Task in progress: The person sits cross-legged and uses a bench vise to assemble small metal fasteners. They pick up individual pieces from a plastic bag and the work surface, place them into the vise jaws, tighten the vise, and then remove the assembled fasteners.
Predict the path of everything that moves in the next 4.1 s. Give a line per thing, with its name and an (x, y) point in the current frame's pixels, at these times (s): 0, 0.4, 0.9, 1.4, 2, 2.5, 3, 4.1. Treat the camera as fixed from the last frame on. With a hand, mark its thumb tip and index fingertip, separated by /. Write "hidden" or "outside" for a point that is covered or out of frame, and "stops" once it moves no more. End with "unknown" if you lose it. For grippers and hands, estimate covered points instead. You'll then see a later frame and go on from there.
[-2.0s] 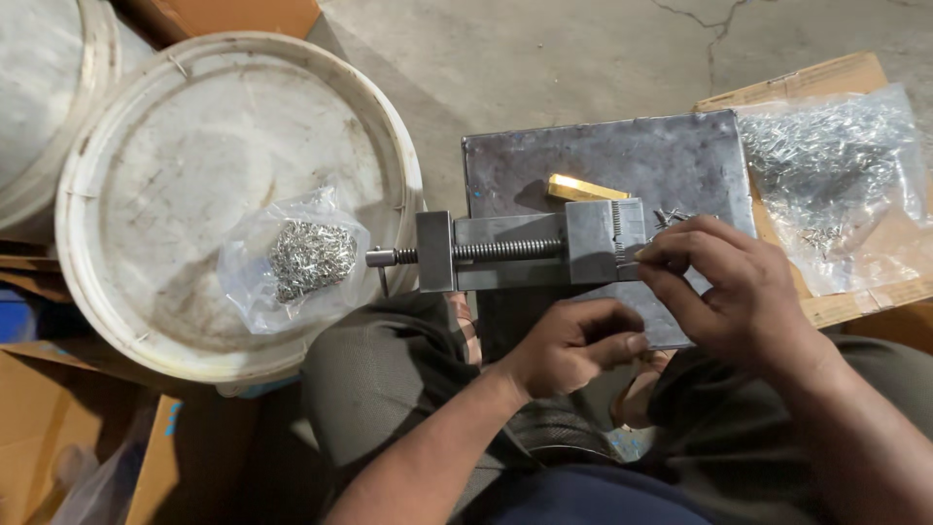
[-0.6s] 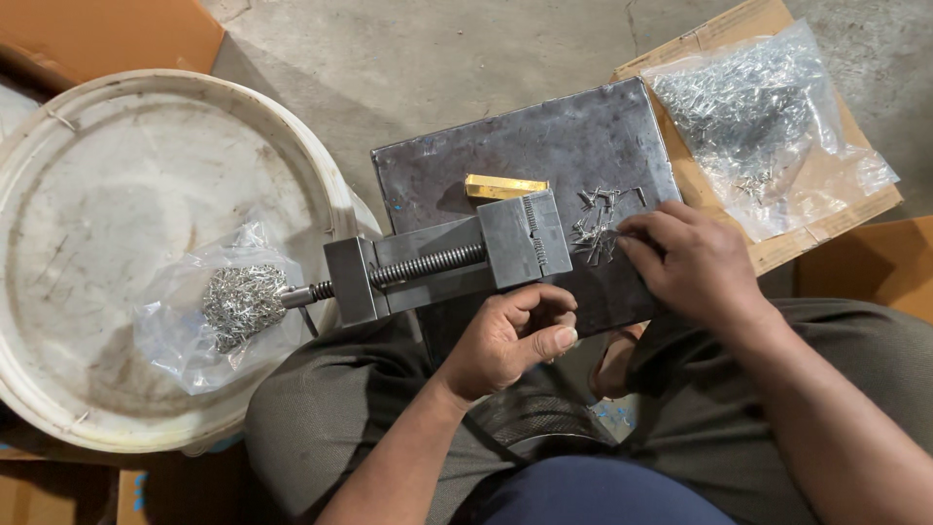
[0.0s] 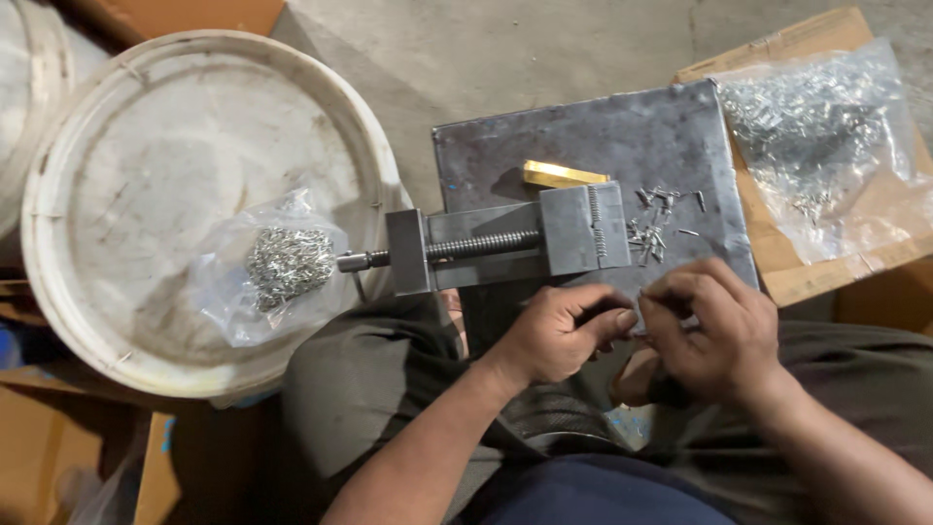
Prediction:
small metal pin: (639, 296) (643, 303) (635, 301) (630, 300) (643, 263) (614, 254) hidden hidden
left hand: (628, 321)/(632, 316) (630, 325)/(648, 321) (632, 322)/(650, 326) (616, 317)/(621, 310) (628, 320)/(618, 293) (630, 321)/(619, 307) (631, 319)/(619, 298) (630, 319)/(622, 295)
right hand: (648, 299)/(658, 290) (650, 290)/(663, 282) (644, 302)/(656, 288) (647, 306)/(647, 294) (651, 272)/(659, 265) (628, 264)/(633, 250) (701, 247)/(701, 231) (675, 271)/(677, 259)

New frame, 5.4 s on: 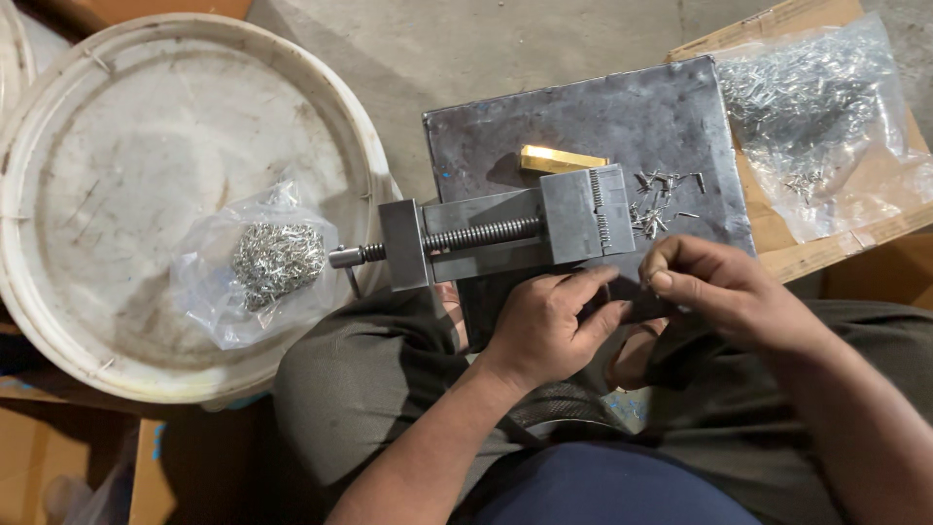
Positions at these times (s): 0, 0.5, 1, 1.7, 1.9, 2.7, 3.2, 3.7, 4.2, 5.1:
small metal pin: (644, 279) (622, 290) (621, 306) (629, 240) (612, 236) hidden hidden hidden hidden hidden
small metal pin: hidden hidden hidden (618, 287) (617, 285) (618, 288) (631, 266) (619, 247) (612, 244) hidden
left hand: (627, 306)/(617, 274) (622, 299)/(613, 297) (616, 304)/(614, 314) (604, 292)/(618, 307) (604, 292)/(619, 307) (608, 296)/(616, 313) (609, 296)/(625, 301) (627, 314)/(632, 308) (625, 314)/(631, 308) (511, 339)/(512, 348)
right hand: (657, 277)/(649, 287) (637, 290)/(629, 291) (629, 313)/(648, 299) (643, 248)/(651, 237) (630, 248)/(632, 231) (637, 306)/(636, 283) (638, 274)/(647, 262) (630, 258)/(639, 243) (623, 254)/(629, 239) (631, 313)/(642, 298)

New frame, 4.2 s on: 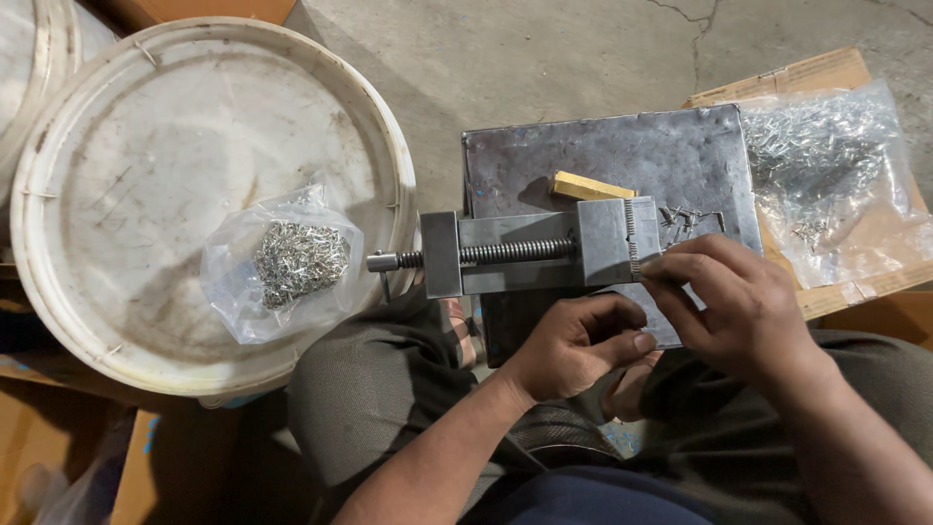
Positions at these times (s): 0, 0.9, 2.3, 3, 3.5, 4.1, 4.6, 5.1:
small metal pin: hidden (602, 310) (631, 343) (628, 331) (647, 274) (646, 272) hidden hidden
left hand: (646, 341)/(650, 336) (543, 355)/(539, 365) (596, 335)/(613, 308) (633, 349)/(642, 350) (658, 325)/(619, 297) (648, 286)/(581, 230) (643, 288)/(574, 230) (634, 288)/(575, 237)
right hand: (648, 283)/(657, 268) (647, 342)/(659, 328) (647, 359)/(650, 344) (632, 335)/(634, 320) (667, 288)/(670, 271) (660, 282)/(663, 268) (712, 270)/(713, 258) (660, 282)/(662, 265)

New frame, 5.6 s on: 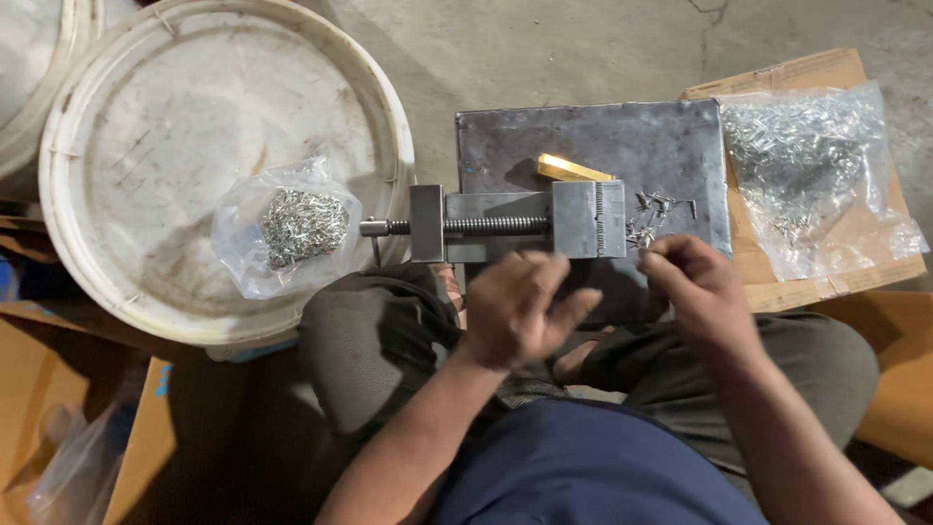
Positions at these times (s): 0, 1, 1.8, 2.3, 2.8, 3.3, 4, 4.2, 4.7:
small metal pin: (640, 255) (601, 305) (609, 250) (606, 249) (607, 248) hidden hidden hidden hidden
left hand: (600, 291)/(564, 254) (600, 318)/(590, 304) (605, 262)/(553, 209) (604, 263)/(550, 209) (604, 261)/(552, 208) (599, 265)/(545, 211) stops
right hand: (645, 259)/(641, 257) (618, 313)/(622, 299) (622, 255)/(626, 245) (620, 252)/(625, 241) (620, 257)/(622, 243) (718, 255)/(722, 248) (688, 209)/(689, 188) (685, 209)/(686, 192) (684, 202)/(693, 194)

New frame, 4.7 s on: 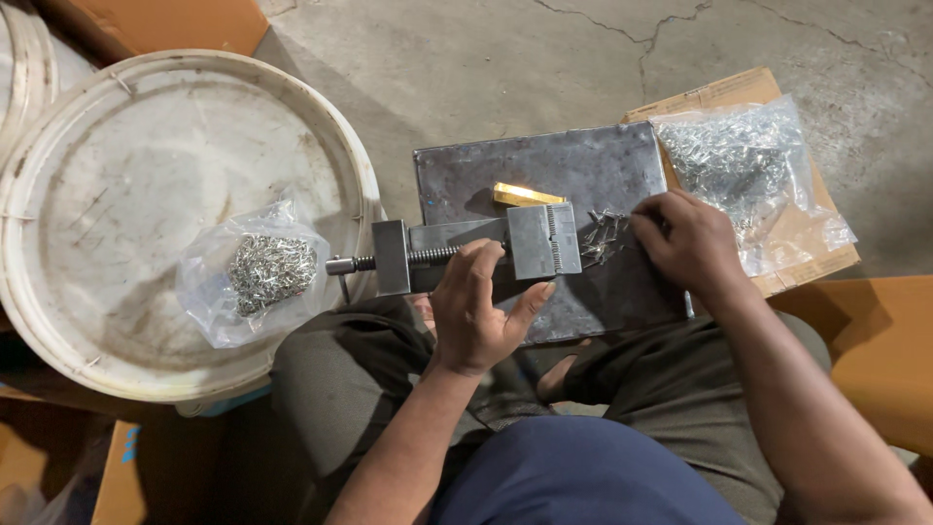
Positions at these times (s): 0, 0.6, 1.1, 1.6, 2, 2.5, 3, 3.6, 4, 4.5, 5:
steel screw vise: (471, 251) (471, 251) (471, 251) (471, 251) (471, 251) (473, 245) (468, 248) (471, 247) (451, 249) (466, 249) (464, 246)
small metal pin: (627, 217) (578, 317) (578, 266) (567, 269) hidden hidden hidden hidden hidden hidden hidden
left hand: (552, 287)/(502, 244) (574, 323)/(570, 327) (564, 277)/(516, 235) (564, 279)/(514, 236) (565, 277)/(511, 232) (552, 279)/(505, 213) (542, 286)/(505, 176) (428, 254)/(386, 230) (297, 226)/(314, 225) (281, 218)/(273, 202) (344, 184)/(314, 190)
right hand: (633, 217)/(641, 209) (588, 320)/(596, 311) (589, 270)/(595, 263) (577, 275)/(579, 264) (593, 273)/(594, 263) (608, 293)/(611, 285) (598, 299)/(601, 285) (596, 302)/(599, 288) (595, 302)/(600, 287) (597, 301)/(602, 286) (602, 284)/(610, 256)

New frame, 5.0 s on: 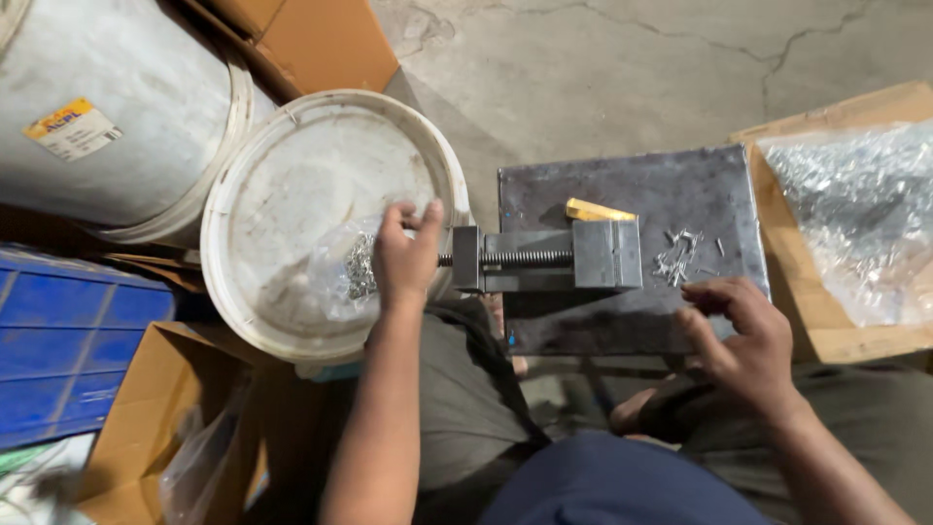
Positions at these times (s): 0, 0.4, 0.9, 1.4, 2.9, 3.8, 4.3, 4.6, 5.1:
brass hexagonal bar: (601, 213) (601, 213) (601, 213) (601, 213) (641, 211) (645, 230) (637, 253) (645, 257) (649, 272)
steel screw vise: (539, 258) (544, 264) (541, 284) (545, 262) (551, 263) (549, 260) stops
left hand: (439, 196)/(415, 201) (458, 223)/(451, 264) (450, 253)/(432, 283) (437, 223)/(429, 238) (606, 301)/(593, 229) (598, 294)/(590, 229) (597, 291)/(588, 232) (592, 294)/(583, 235) (594, 300)/(580, 233)
right hand: (676, 305)/(687, 278) (554, 301)/(541, 201) (567, 315)/(557, 258) (573, 213)/(571, 175) (640, 216)/(644, 183) (639, 239)/(645, 205) (639, 261)/(646, 224) (646, 271)/(655, 236) (639, 288)/(651, 255)

